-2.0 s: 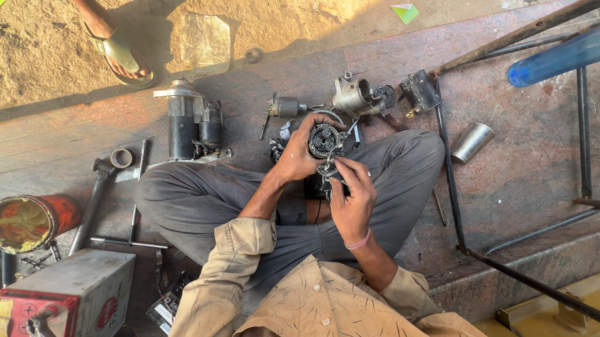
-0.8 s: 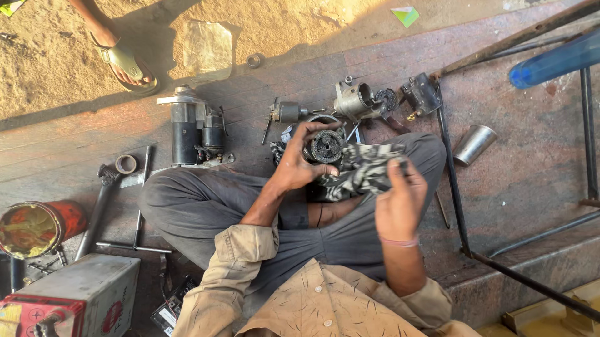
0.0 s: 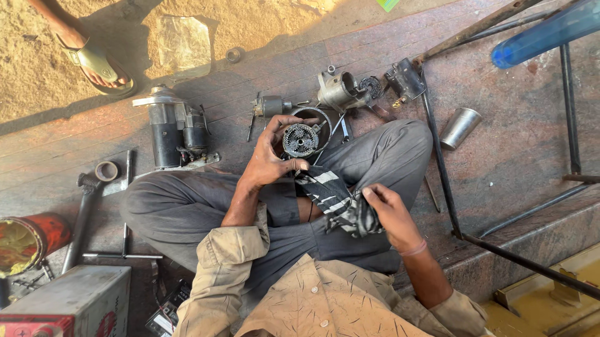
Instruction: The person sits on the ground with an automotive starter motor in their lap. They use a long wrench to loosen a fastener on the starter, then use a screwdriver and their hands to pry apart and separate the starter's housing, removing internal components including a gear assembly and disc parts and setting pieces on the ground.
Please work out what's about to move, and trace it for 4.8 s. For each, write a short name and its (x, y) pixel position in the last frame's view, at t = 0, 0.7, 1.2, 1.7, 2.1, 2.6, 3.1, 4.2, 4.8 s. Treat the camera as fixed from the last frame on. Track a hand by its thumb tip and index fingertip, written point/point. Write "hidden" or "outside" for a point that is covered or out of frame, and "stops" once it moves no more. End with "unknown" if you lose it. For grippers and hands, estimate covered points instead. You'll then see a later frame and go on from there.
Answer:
starter drive gear assembly: (300, 140) (301, 144) (301, 147) (297, 150) (296, 150) (308, 147) stops
round black cover plate: (369, 88) (369, 88) (369, 88) (369, 88) (369, 88) (382, 65) (377, 134) (306, 154) (305, 149)
left hand: (310, 170)/(302, 122) (311, 168)/(303, 126) (311, 168)/(306, 130) (310, 169)/(300, 133) (308, 169)/(300, 133) (313, 169)/(312, 131) (313, 170)/(312, 131) (330, 170)/(320, 126) (328, 170)/(320, 125)
right hand: (366, 191)/(360, 193) (374, 98)/(364, 71) (374, 93)/(365, 68) (374, 99)/(366, 73) (373, 91)/(370, 65) (375, 71)/(384, 38) (402, 148)/(374, 111) (320, 167)/(333, 130) (309, 169)/(329, 128)

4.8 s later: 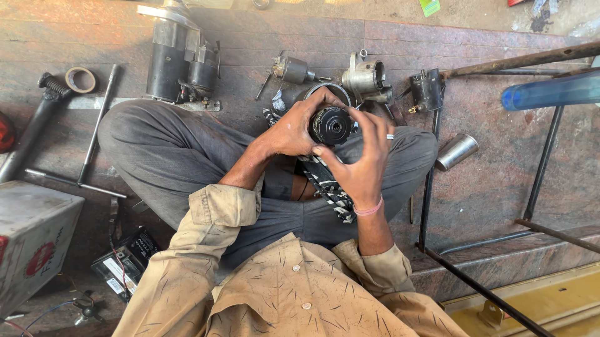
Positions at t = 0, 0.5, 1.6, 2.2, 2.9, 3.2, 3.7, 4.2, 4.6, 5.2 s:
left hand: (332, 155)/(340, 107) (331, 151)/(340, 105) (328, 155)/(346, 91) (329, 153)/(343, 90) (327, 154)/(347, 85) (327, 152)/(338, 69) (330, 151)/(335, 63) (331, 154)/(334, 65) (336, 156)/(339, 65) (338, 156)/(339, 66)
right hand: (317, 148)/(351, 113) (325, 143)/(345, 106) (353, 141)/(351, 103) (332, 149)/(337, 102) (323, 131)/(355, 112) (335, 149)/(329, 92) (326, 139)/(349, 97) (321, 148)/(344, 107) (329, 153)/(344, 107) (324, 152)/(344, 106)

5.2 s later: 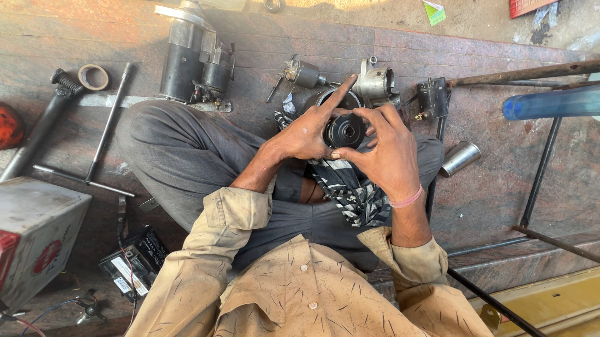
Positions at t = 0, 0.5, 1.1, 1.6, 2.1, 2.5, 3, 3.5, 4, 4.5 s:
left hand: (346, 161)/(352, 72) (338, 157)/(352, 74) (340, 157)/(350, 74) (334, 156)/(349, 73) stops
right hand: (334, 157)/(355, 112) (357, 148)/(358, 100) (349, 156)/(337, 106) (342, 152)/(358, 102) (338, 149)/(355, 105) (351, 155)/(337, 113) (331, 147)/(363, 115) (327, 148)/(360, 118) (330, 148)/(352, 113) (330, 141)/(359, 114)

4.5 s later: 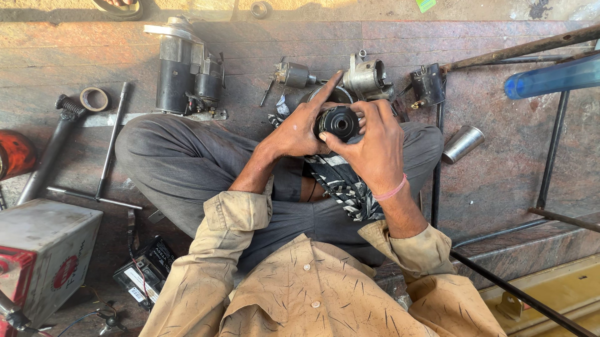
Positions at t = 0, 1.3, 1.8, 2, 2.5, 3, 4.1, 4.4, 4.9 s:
starter drive gear assembly: (332, 125) (329, 131) (328, 135) (326, 138) (326, 139) (321, 137) (314, 130) (311, 131) (297, 133)
black and white patterned cloth: (345, 189) (345, 189) (345, 189) (345, 189) (345, 189) (345, 189) (330, 101) (337, 95) (318, 124)
round black cover plate: (341, 124) (331, 128) (329, 133) (328, 137) (327, 139) (324, 137) (314, 132) (312, 132) hidden
left hand: (334, 149)/(337, 69) (329, 137)/(321, 120) (327, 140)/(318, 125) (328, 144)/(316, 129) (330, 147)/(318, 128) (337, 164)/(321, 117) (323, 155)/(313, 118) (320, 152)/(311, 115) (316, 144)/(312, 104)
right hand: (325, 138)/(351, 108) (341, 130)/(341, 112) (338, 119)/(336, 119) (336, 121)/(335, 124) (339, 122)/(336, 126) (367, 126)/(353, 119) (319, 76)/(319, 77) (345, 63)/(331, 72) (299, 136)/(294, 109)

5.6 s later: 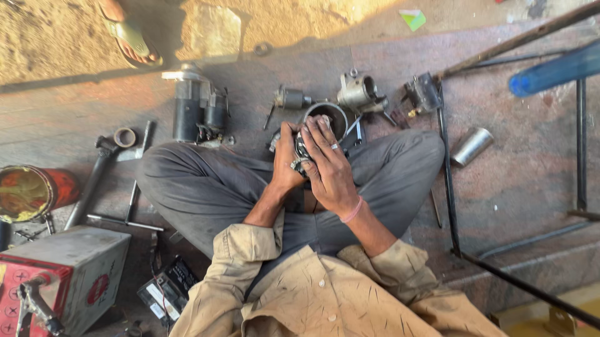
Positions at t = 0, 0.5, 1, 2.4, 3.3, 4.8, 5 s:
starter drive gear assembly: (304, 150) (310, 149) (308, 143) (337, 159) (354, 165) (345, 142) (347, 141)
black and white patterned cloth: (307, 143) (328, 149) (338, 161) (305, 150) (322, 169) (328, 142) (326, 140)
round black cover plate: hidden (311, 147) (307, 139) (344, 143) (362, 147) (352, 132) (350, 136)
left hand: (324, 148)/(300, 129) (331, 159)/(306, 133) (324, 155)/(313, 134) (305, 146)/(319, 135) (260, 133)/(308, 110) (336, 160)/(329, 149) (345, 164)/(334, 149)
right hand: (306, 159)/(305, 128) (325, 174)/(324, 163) (353, 152)/(348, 141) (369, 137)/(343, 134) (369, 139)/(346, 143) (372, 130)/(354, 125) (374, 134)/(354, 129)

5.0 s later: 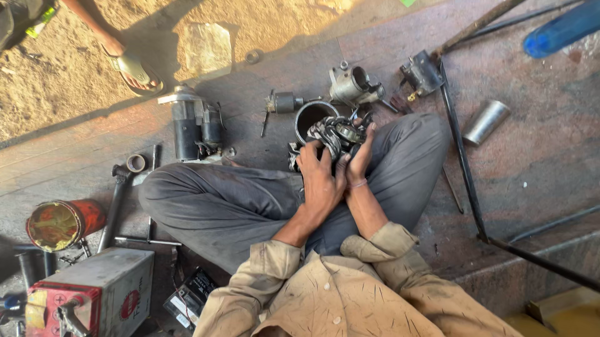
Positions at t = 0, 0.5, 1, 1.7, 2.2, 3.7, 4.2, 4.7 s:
black and white patterned cloth: (324, 139) (326, 139) (333, 139) (324, 141) (323, 144) (322, 151) stops
round black cover plate: (352, 130) (352, 129) (365, 120) (351, 126) (352, 129) (351, 132) stops
left hand: (347, 160)/(334, 146) (342, 164)/(337, 153) (327, 169)/(333, 157) (344, 166)/(338, 159) (333, 158)/(335, 163) (348, 176)/(335, 159) (339, 175)/(333, 166) (339, 169)/(322, 166)
right hand: (376, 124)/(355, 122) (375, 126)/(353, 121) (387, 118)/(367, 114) (381, 126)/(362, 123) (381, 128)/(361, 125) (375, 128)/(356, 127) (373, 131)/(355, 128) (373, 133)/(353, 129)

